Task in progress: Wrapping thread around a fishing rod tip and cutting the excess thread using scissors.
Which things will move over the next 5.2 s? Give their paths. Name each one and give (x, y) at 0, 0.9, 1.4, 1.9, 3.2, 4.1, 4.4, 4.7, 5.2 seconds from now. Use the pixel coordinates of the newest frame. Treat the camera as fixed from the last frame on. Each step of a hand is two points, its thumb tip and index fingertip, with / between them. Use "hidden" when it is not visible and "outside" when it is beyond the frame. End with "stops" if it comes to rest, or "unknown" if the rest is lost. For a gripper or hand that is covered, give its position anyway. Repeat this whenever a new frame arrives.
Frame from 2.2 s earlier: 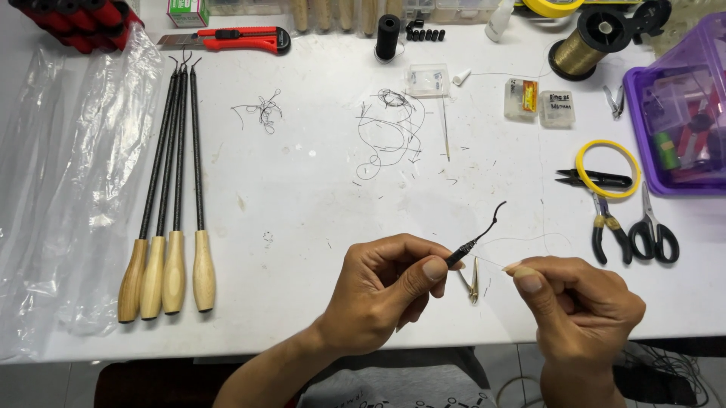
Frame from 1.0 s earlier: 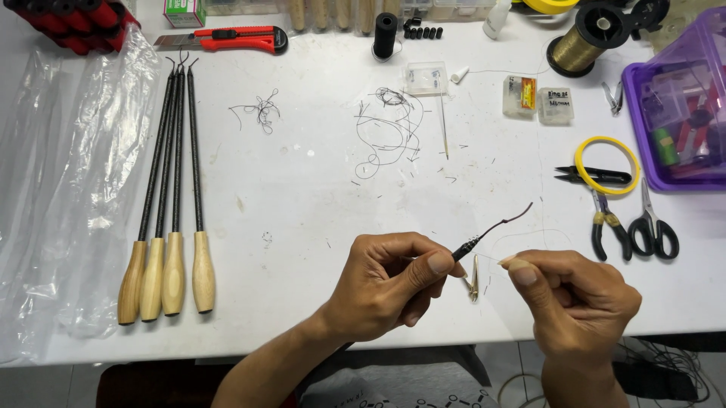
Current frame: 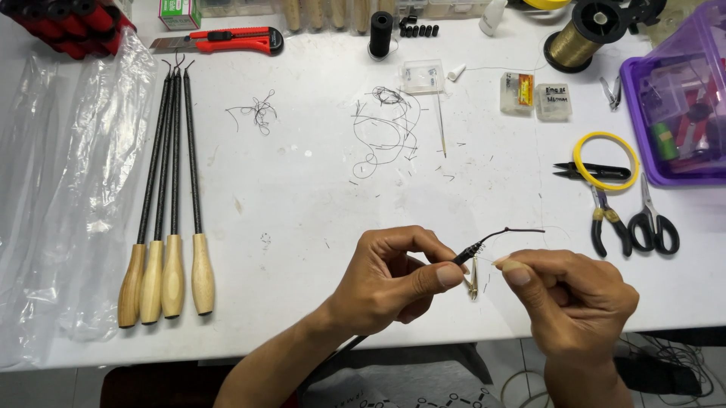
left hand: (454, 271)/(452, 274) (452, 267)/(445, 260) (451, 264)/(441, 272) (445, 254)/(465, 272) (462, 264)/(475, 272) (487, 269)/(480, 273) (493, 268)/(489, 261) (487, 265)/(487, 260) (477, 253)/(478, 254)
right hand: (511, 266)/(509, 262) (521, 268)/(521, 266) (526, 269)/(526, 272) (512, 265)/(513, 265) (506, 265)/(505, 265) (509, 265)/(508, 261) (510, 262)/(506, 261) (507, 264)/(505, 262) (495, 170)/(477, 163)

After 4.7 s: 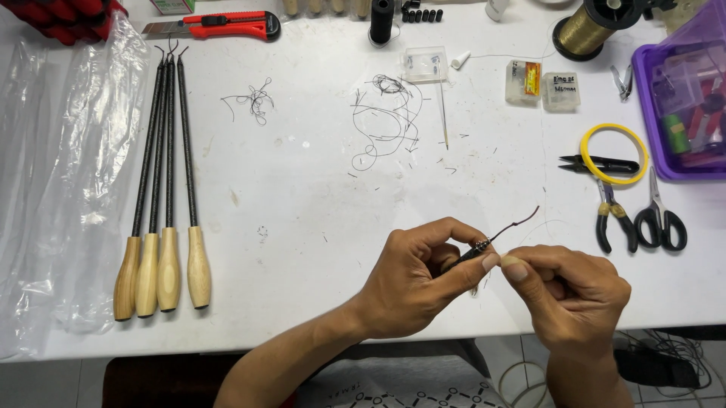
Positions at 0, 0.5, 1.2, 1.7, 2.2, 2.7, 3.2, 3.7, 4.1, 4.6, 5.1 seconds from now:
black fishing rod with wooden handle: (468, 255) (460, 244) (450, 239) stops
long thin metal needle: (445, 116) (445, 116) (445, 88) (474, 55) (471, 62) (471, 63) (482, 60) (617, 245) (548, 300) (545, 292) (552, 305)
left hand: (491, 263)/(491, 258) (480, 250)/(481, 251) (471, 243)/(475, 244) stops
right hand: (511, 261)/(509, 259) (501, 163)/(482, 155) (454, 91)/(440, 75) (460, 49)/(449, 53) (459, 56)/(445, 61) (458, 58)/(444, 62) (473, 54)/(458, 55) (635, 253)/(618, 241) (542, 297)/(527, 276) (538, 282)/(522, 267) (549, 301)/(535, 285)

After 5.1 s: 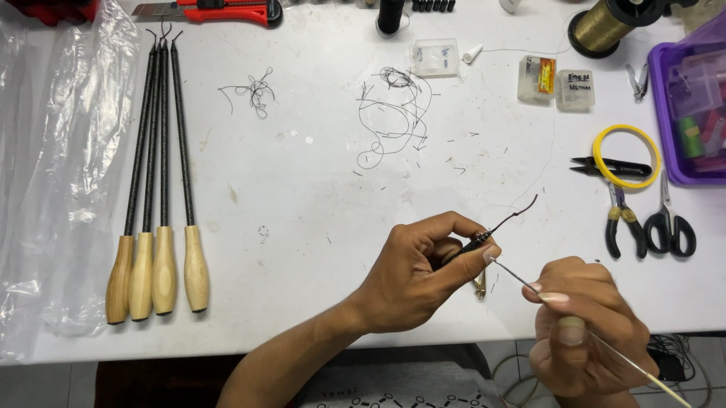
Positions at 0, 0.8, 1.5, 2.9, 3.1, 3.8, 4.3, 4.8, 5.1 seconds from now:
black fishing rod with wooden handle: (471, 246) (466, 247) (464, 246) (477, 248) (482, 243) (480, 241) (480, 240) (477, 229) (460, 220)
long thin metal needle: (588, 331) (513, 68) (491, 59) (609, 145) (655, 251) (587, 319) (594, 323) (573, 143) (475, 88)
left hand: (491, 254)/(492, 257) (489, 256)/(492, 256) (487, 252)/(489, 252) (486, 265)/(468, 249) (478, 255)/(471, 236) (483, 254)/(471, 222) (482, 254)/(469, 220) (473, 241)/(460, 218) (457, 229)/(444, 214)
right hand: (572, 318)/(555, 299) (493, 58)/(482, 65) (468, 51)/(458, 53) (583, 131)/(573, 122) (633, 235)/(628, 217) (567, 303)/(550, 283) (574, 307)/(559, 286) (558, 135)/(561, 124) (499, 129)/(472, 70)

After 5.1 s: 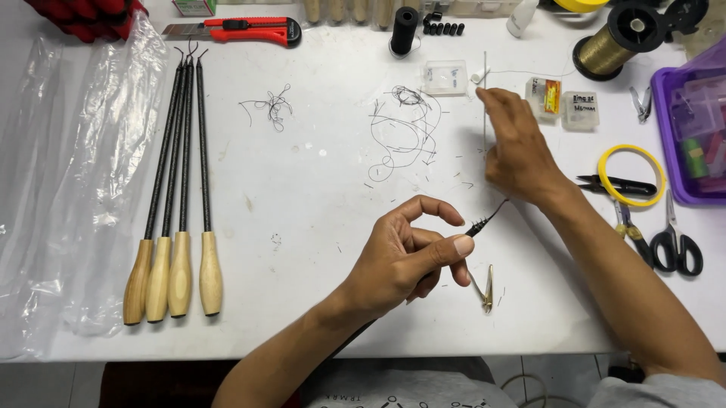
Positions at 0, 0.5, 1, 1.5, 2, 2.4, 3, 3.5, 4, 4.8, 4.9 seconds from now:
black fishing rod with wooden handle: (471, 232) (447, 217) (444, 217) (435, 205) (410, 242) (383, 240) (403, 266) (406, 270) (409, 259) (425, 247) (423, 247)
long thin metal needle: (484, 108) (460, 122) stops
gold-toned nail clipper: (485, 292) (485, 292) (485, 292) (495, 246) (508, 171) (527, 166) (498, 181) (482, 207) (491, 207) (491, 232) (489, 235)
left hand: (467, 241)/(455, 227) (442, 227)/(440, 216) (439, 226)/(438, 219) (431, 212)/(432, 208) (436, 214)/(437, 208) (449, 138)/(449, 137) (432, 231)/(436, 224) (434, 236)/(437, 231) (444, 239)/(440, 233) (452, 247)/(454, 237) (454, 249)/(456, 242)
right hand: (507, 147)/(481, 91) (479, 146)/(453, 105) (475, 286)/(492, 267) (498, 268)/(495, 259) (500, 193)/(509, 185) (521, 173)/(531, 170) (490, 193)/(492, 191) (455, 245)/(474, 207) (462, 250)/(485, 213) (500, 261)/(546, 210) (495, 264)/(533, 226)

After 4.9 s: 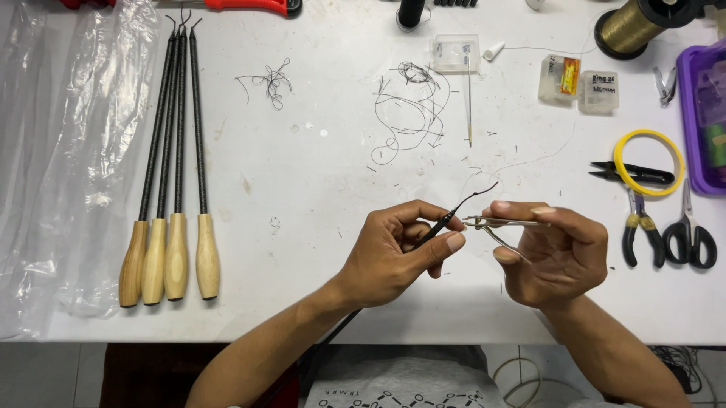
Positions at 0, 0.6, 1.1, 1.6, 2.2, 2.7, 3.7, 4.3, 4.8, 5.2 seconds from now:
black fishing rod with wooden handle: (427, 237) (424, 239) (424, 239) (423, 239) (423, 241) (417, 236) (406, 258) (390, 288) (375, 308) (382, 300)
gold-toned nail clipper: (500, 227) (482, 236) (480, 236) (479, 236) (508, 231) (521, 251) hidden (535, 333) stops
left hand: (460, 239)/(462, 232) (459, 242)/(460, 242) (459, 242)/(460, 242) (458, 242)/(462, 243) (462, 243)/(460, 248) (454, 236)/(455, 241) (401, 190)/(433, 194) (398, 238)/(405, 222) outside/(275, 391) outside
right hand: (503, 256)/(546, 216) (481, 264)/(529, 243) (480, 264)/(525, 246) (485, 260)/(524, 246) (505, 264)/(559, 237) (499, 256)/(523, 244) (466, 252)/(453, 254) (424, 251)/(414, 246) (430, 250)/(419, 246) (451, 227)/(441, 226)

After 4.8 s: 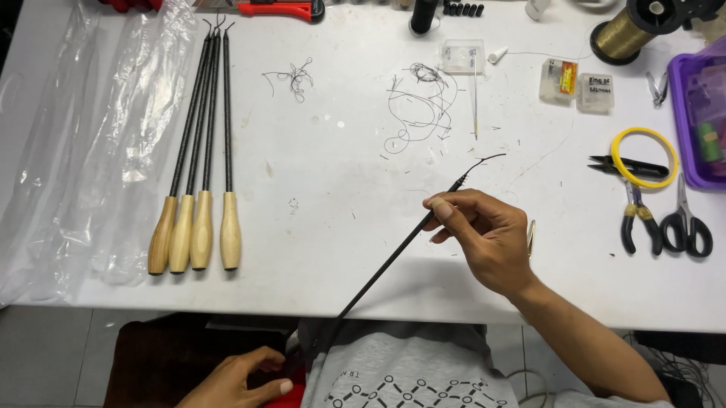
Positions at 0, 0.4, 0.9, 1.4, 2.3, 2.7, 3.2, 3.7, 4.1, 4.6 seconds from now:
black fishing rod with wooden handle: (388, 262) (394, 257) (424, 237) (432, 221) (425, 201) (427, 202) (425, 197) (414, 201) (421, 213) (424, 217)
fine gold thread: (544, 156) (544, 156) (544, 156) (544, 156) (544, 156) (544, 156) (482, 181) (476, 189) (466, 213) (466, 224)
left hand: (288, 384)/(285, 364) (290, 384)/(284, 395) (384, 301)/(380, 301) (430, 240)/(433, 226) (423, 217)/(429, 202) (427, 214)/(431, 201) (424, 210)/(426, 196) (426, 196)/(422, 185) (437, 205)/(432, 179) (440, 211)/(439, 182)
right hand: (440, 208)/(429, 206) (459, 187)/(450, 188) (492, 166)/(485, 170) (477, 181)/(469, 183) (466, 164)/(457, 169) (488, 160)/(479, 166) (502, 162)/(498, 166) (495, 174)/(496, 180) (478, 204)/(482, 204) (475, 207)/(476, 206)

